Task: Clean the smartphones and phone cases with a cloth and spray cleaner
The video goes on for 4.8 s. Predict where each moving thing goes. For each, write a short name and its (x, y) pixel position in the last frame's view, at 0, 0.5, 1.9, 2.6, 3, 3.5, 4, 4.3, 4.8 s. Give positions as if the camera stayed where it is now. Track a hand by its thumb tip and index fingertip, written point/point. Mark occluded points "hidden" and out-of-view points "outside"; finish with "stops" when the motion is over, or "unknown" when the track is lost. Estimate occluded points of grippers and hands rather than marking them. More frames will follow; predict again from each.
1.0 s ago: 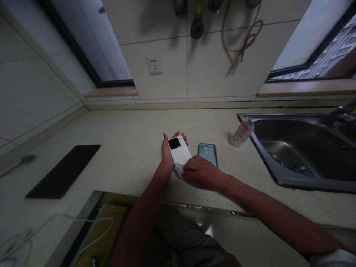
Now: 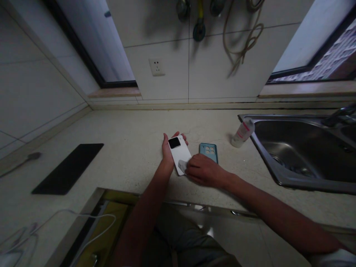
left hand: (165, 134)/(178, 134) (167, 134)/(179, 134) (172, 133)/(184, 134) stops

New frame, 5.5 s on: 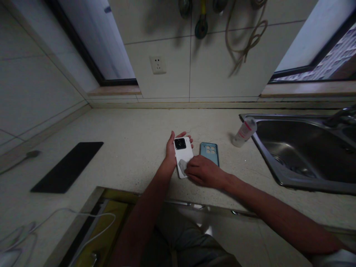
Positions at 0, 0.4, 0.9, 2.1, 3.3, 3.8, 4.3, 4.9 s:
small grey-white cleaning cloth: (183, 165) (183, 165) (183, 165) (183, 164) (190, 150) (186, 151) (182, 156) (182, 159)
right hand: (187, 174)/(187, 175) (187, 174)/(187, 175) (187, 174)/(187, 175) (187, 173)/(186, 173) (191, 161)/(189, 160) (190, 164)/(185, 160) (189, 169)/(183, 166) (188, 170)/(183, 168)

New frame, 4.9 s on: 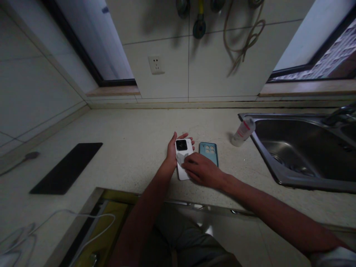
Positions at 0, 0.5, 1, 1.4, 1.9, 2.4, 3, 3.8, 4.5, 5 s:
white smartphone: (185, 159) (185, 159) (185, 159) (185, 159) (185, 159) (185, 158) (187, 159) (193, 165) (187, 158) (185, 157)
small grey-white cleaning cloth: (181, 159) (180, 160) (180, 161) (180, 161) (180, 161) (184, 157) (191, 148) (185, 151) (180, 153) (183, 167)
left hand: (176, 133)/(186, 135) (176, 132)/(187, 134) (178, 134)/(187, 135) (178, 133)/(187, 134) (178, 134)/(187, 134) (178, 133)/(187, 134) (180, 134)/(188, 135) (183, 134)/(200, 138) (174, 132)/(187, 133) (174, 132)/(185, 133)
right hand: (187, 170)/(182, 168) (187, 171)/(182, 170) (186, 171)/(182, 171) (187, 172)/(182, 171) (187, 171)/(182, 171) (191, 164)/(188, 165) (196, 155)/(193, 154) (182, 163)/(183, 146) (183, 171)/(176, 164) (185, 177)/(186, 180)

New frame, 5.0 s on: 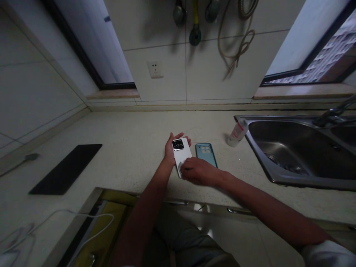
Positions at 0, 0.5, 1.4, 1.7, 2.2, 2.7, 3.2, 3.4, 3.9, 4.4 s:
small grey-white cleaning cloth: (181, 167) (187, 162) (181, 163) (180, 165) (178, 167) (185, 159) hidden hidden hidden (207, 146)
left hand: (172, 133)/(182, 134) (168, 134)/(177, 136) (165, 136)/(174, 136) (167, 136)/(175, 135) (167, 136)/(176, 135) (165, 135)/(173, 135) (168, 135)/(176, 135) stops
right hand: (183, 176)/(184, 179) (189, 172)/(191, 174) (186, 170)/(186, 172) (182, 173)/(184, 175) (181, 174)/(181, 176) (188, 168)/(189, 167) (204, 146)/(203, 147) (205, 149)/(204, 150) (200, 150)/(200, 151) (190, 159)/(187, 155)

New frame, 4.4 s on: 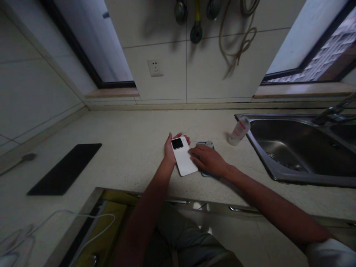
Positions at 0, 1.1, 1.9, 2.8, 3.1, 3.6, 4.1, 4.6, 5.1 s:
right hand: (192, 158)/(189, 154) (186, 166)/(187, 155) (186, 176)/(185, 153) stops

